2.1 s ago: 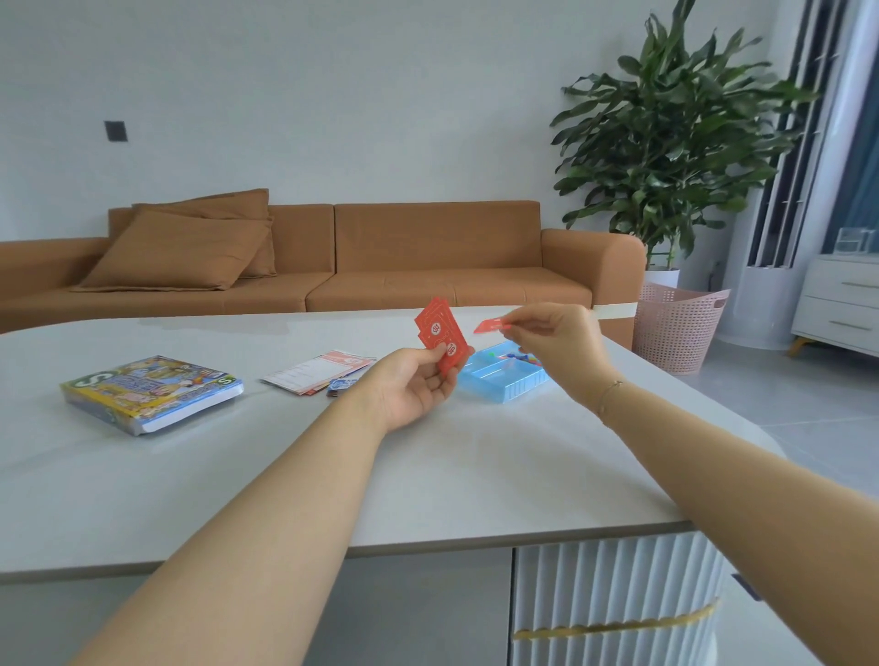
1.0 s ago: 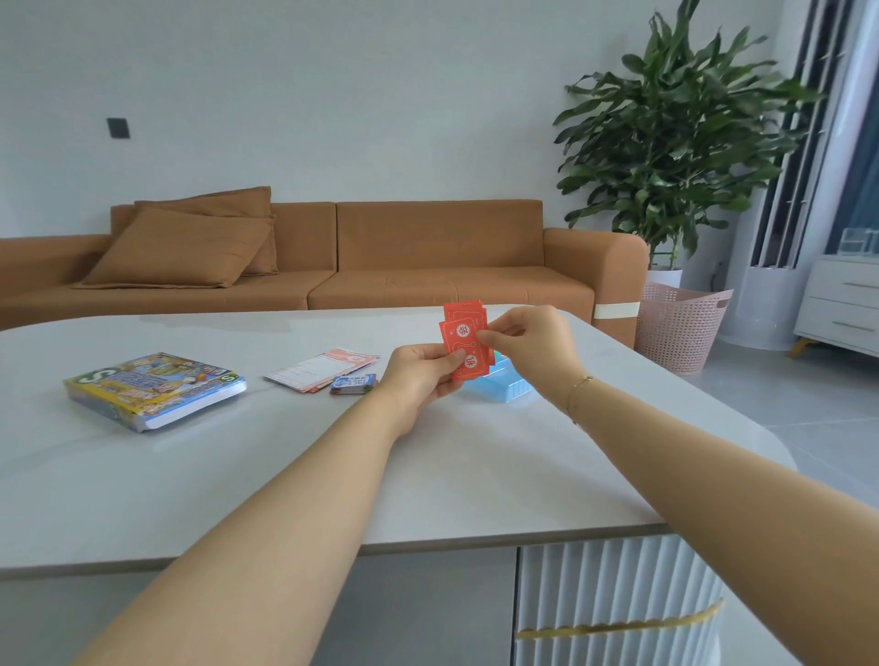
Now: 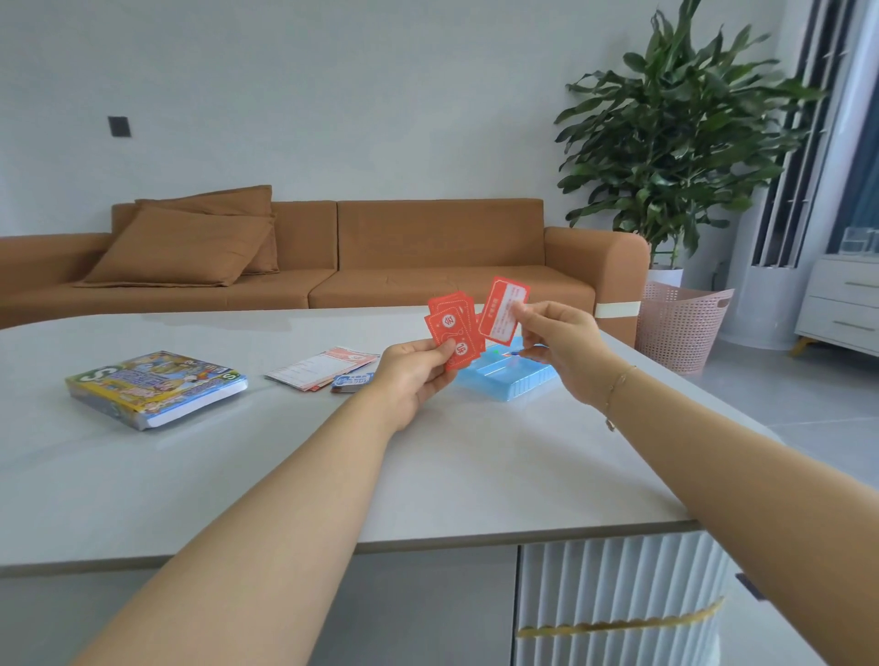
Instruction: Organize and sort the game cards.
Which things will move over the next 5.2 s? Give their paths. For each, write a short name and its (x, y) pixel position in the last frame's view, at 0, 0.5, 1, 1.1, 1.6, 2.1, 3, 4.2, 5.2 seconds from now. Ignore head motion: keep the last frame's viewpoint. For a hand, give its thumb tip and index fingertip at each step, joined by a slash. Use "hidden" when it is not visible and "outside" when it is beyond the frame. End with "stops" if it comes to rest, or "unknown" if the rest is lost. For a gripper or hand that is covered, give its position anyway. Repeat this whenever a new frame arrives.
stack of red cards: (456, 330) (459, 321) (472, 333) (474, 333) (463, 337) (461, 359) (469, 356) (455, 383) (459, 362)
left hand: (457, 345)/(460, 342) (464, 336)/(468, 334) (473, 347)/(479, 346) (470, 349)/(476, 348) (464, 348)/(462, 342) (469, 375)/(457, 355) (478, 373)/(472, 366) (444, 390)/(451, 362) (458, 380)/(462, 370)
right hand: (513, 308)/(517, 326) (512, 313)/(509, 315) (500, 321)/(504, 313) (505, 317)/(515, 303) (494, 333)/(483, 324) (489, 353)/(470, 338) (515, 348)/(468, 316) (491, 379)/(476, 369) (460, 338)/(478, 346)

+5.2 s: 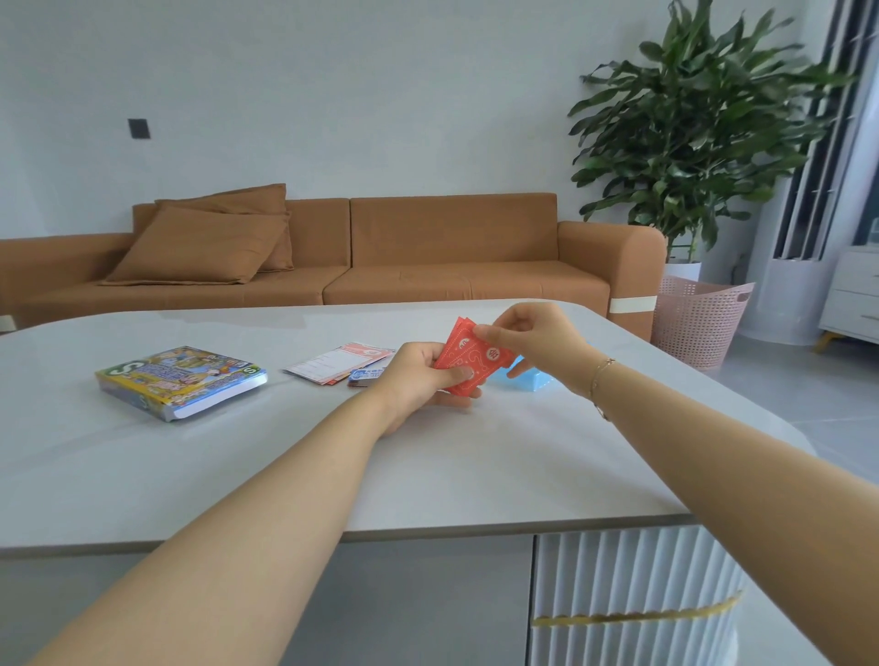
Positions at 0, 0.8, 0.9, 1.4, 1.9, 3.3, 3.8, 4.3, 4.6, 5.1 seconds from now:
stack of red cards: (474, 356) (474, 352) (473, 352) (470, 350) (478, 358) (481, 368) (482, 367) (479, 353) (478, 367) (488, 377)
left hand: (473, 373)/(476, 364) (466, 356)/(468, 352) (465, 356)/(468, 352) (463, 357)/(466, 352) (470, 364)/(471, 354) (476, 372)/(477, 360) (476, 375)/(477, 362) (464, 358)/(465, 350) (457, 368)/(462, 367) (467, 377)/(471, 344)
right hand: (474, 331)/(492, 340) (483, 332)/(483, 334) (475, 321)/(480, 332) (476, 330)/(476, 336) (469, 324)/(476, 335) (464, 319)/(481, 340) (477, 318)/(479, 331) (505, 310)/(500, 322) (534, 367)/(513, 355) (507, 385)/(496, 368)

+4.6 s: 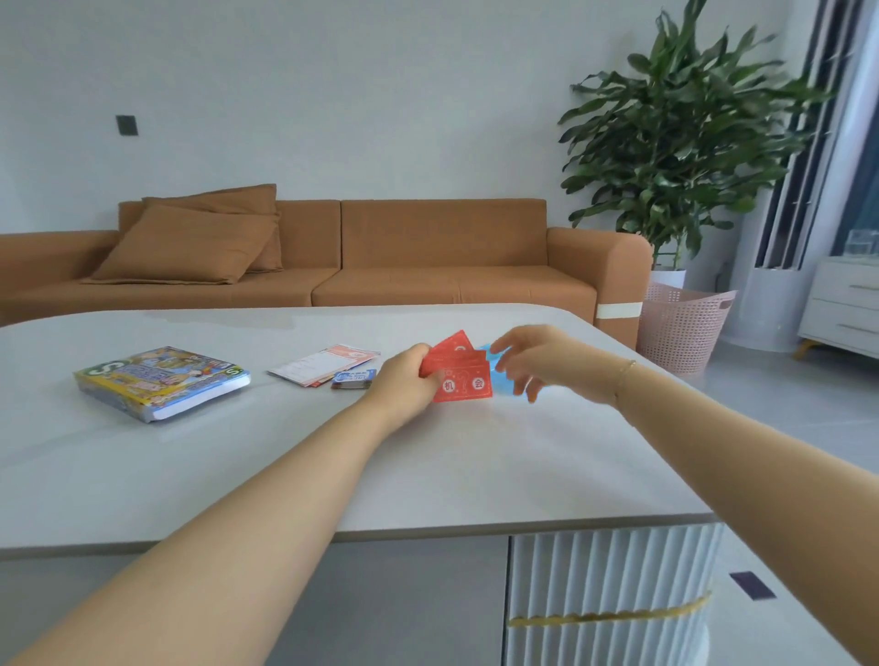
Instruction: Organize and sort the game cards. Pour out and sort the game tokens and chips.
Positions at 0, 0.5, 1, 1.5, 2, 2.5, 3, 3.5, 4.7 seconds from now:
stack of red cards: (459, 371) (470, 382) (467, 382) (361, 377) (303, 409) stops
blue plastic tray: (503, 373) (503, 373) (503, 373) (503, 373) (503, 373) (503, 373) (530, 369) (516, 405) (471, 439)
green game figure: hidden hidden hidden hidden hidden hidden hidden (488, 385) (483, 363)
left hand: (440, 372)/(444, 371) (449, 380)/(454, 348) (444, 381)/(455, 367) (358, 372)/(365, 360) (294, 393)/(312, 380) (427, 374)/(455, 370) (475, 366)/(481, 376) (481, 363)/(486, 367) (479, 362)/(480, 359)
right hand: (514, 372)/(495, 359) (489, 389)/(478, 372) (487, 379)/(482, 381) (417, 378)/(414, 368) (420, 378)/(404, 379) (572, 349)/(541, 331) (545, 375)/(537, 379) (546, 378)/(546, 377) (521, 364)/(527, 366)

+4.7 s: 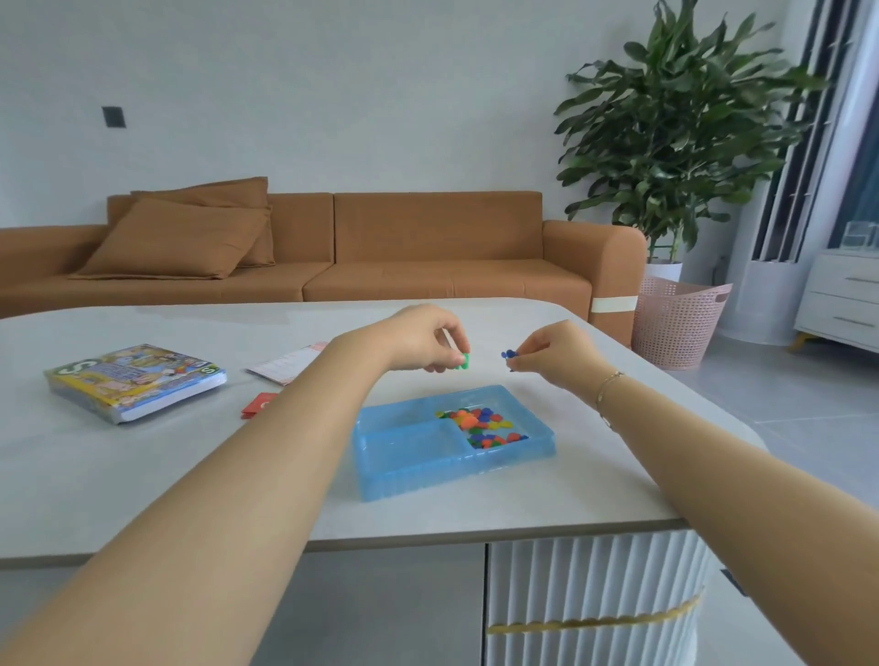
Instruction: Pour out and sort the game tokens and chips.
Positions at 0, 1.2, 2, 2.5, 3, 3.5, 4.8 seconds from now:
blue plastic tray: (450, 438) (450, 438) (450, 438) (450, 438) (450, 438) (450, 438) (425, 424)
green game figure: (464, 361) (443, 355) (486, 377) stops
blue game figure: (510, 354) hidden (516, 376) stops
orange game figure: (466, 420) (464, 410) (531, 383) hidden hidden hidden (530, 380)
red game figure: hidden hidden hidden hidden (488, 438) (481, 442) (561, 399)
pile of colorful chips: (485, 428) (485, 428) (485, 428) (485, 428) (485, 428) (485, 428) (465, 417)
left hand: (462, 359)/(464, 356) (446, 368)/(441, 360) (471, 370)/(471, 357) (468, 450)/(473, 438) (474, 441)/(473, 440) (452, 395)/(463, 392) (454, 383)/(462, 381)
right hand: (507, 361)/(513, 363) (456, 418)/(457, 411) (533, 381)/(545, 382) (510, 399)/(514, 402) (497, 428)/(497, 431) (485, 440)/(464, 438) (558, 388)/(569, 408)

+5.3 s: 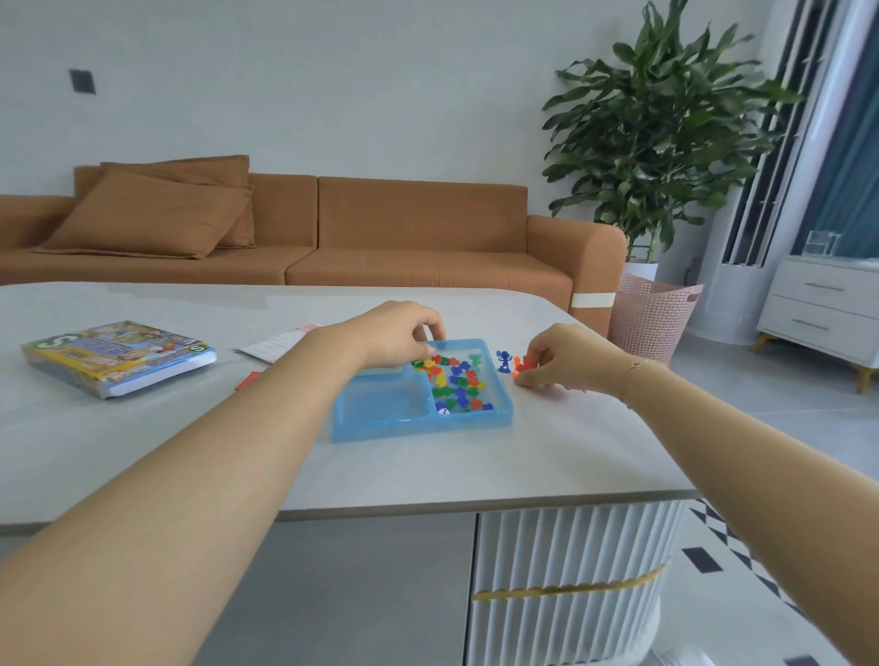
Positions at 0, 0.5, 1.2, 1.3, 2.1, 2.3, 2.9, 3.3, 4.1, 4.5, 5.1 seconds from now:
blue plastic tray: (423, 390) (415, 372) (414, 336) (408, 330) (402, 299) (403, 288) (447, 280) (458, 321) stops
small white die: (444, 411) (435, 404) hidden hidden (421, 405) stops
pile of colorful chips: (456, 384) (455, 391) (440, 371) (432, 366) (440, 409) stops
left hand: (435, 349)/(443, 347) (425, 326)/(436, 327) (374, 321)/(342, 302) (361, 319)/(361, 321) (358, 287)/(364, 274) (350, 275)/(358, 266) (410, 316)/(399, 306) (411, 352)/(420, 342) (416, 392)/(428, 385) (413, 373)/(430, 362) (394, 367)/(434, 383)
right hand: (513, 378)/(533, 376) (476, 341)/(481, 348) (467, 347)/(473, 352) (460, 344)/(466, 348) (448, 353)/(449, 338) (449, 338)/(450, 325) (477, 281)/(488, 292) (497, 311)/(509, 323) (519, 398)/(489, 398) (517, 388)/(481, 391) (502, 390)/(457, 386)

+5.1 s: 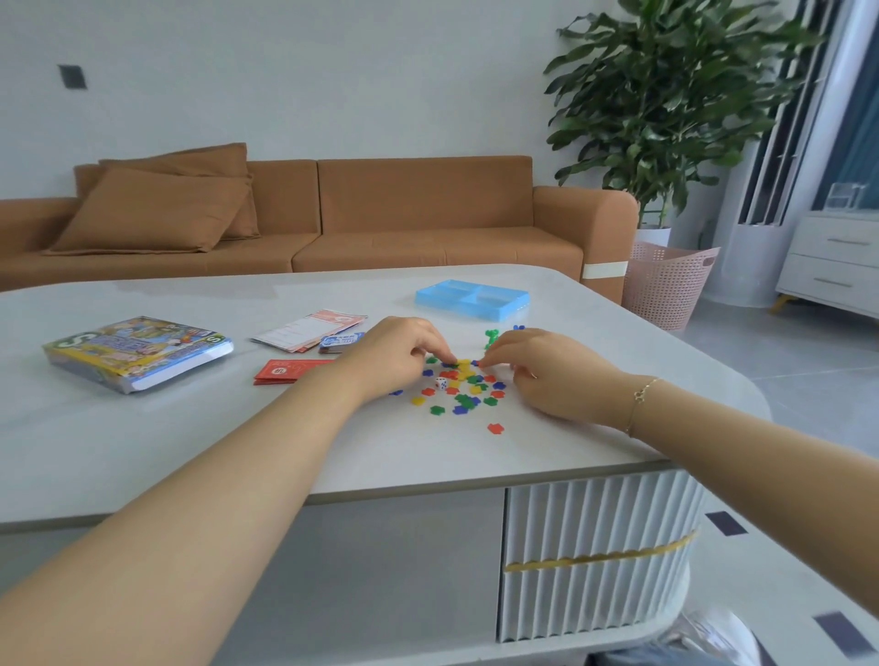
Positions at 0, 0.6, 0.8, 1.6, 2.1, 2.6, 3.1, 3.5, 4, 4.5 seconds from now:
small white die: (442, 384) (442, 384) (442, 384) (387, 375) (381, 381) (375, 386) stops
pile of colorful chips: (463, 386) (463, 385) (462, 385) (459, 384) (461, 383) (463, 384) (464, 381) (459, 379) (462, 377) (485, 375)
left hand: (411, 348)/(452, 361) (399, 349)/(456, 353) (394, 354)/(456, 363) (382, 379)/(393, 373) (419, 397)/(433, 397) (430, 375)/(446, 372) (453, 386)/(453, 367) (422, 393)/(430, 386) (438, 374)/(437, 367) (472, 378)/(465, 366)
right hand: (523, 365)/(475, 364) (537, 370)/(479, 376) (535, 367)/(479, 371) (544, 376)/(486, 389) (541, 372)/(482, 371) (548, 377)/(483, 385) (542, 373)/(481, 382) (541, 373)/(474, 380) (520, 398)/(482, 402) (557, 347)/(525, 356)

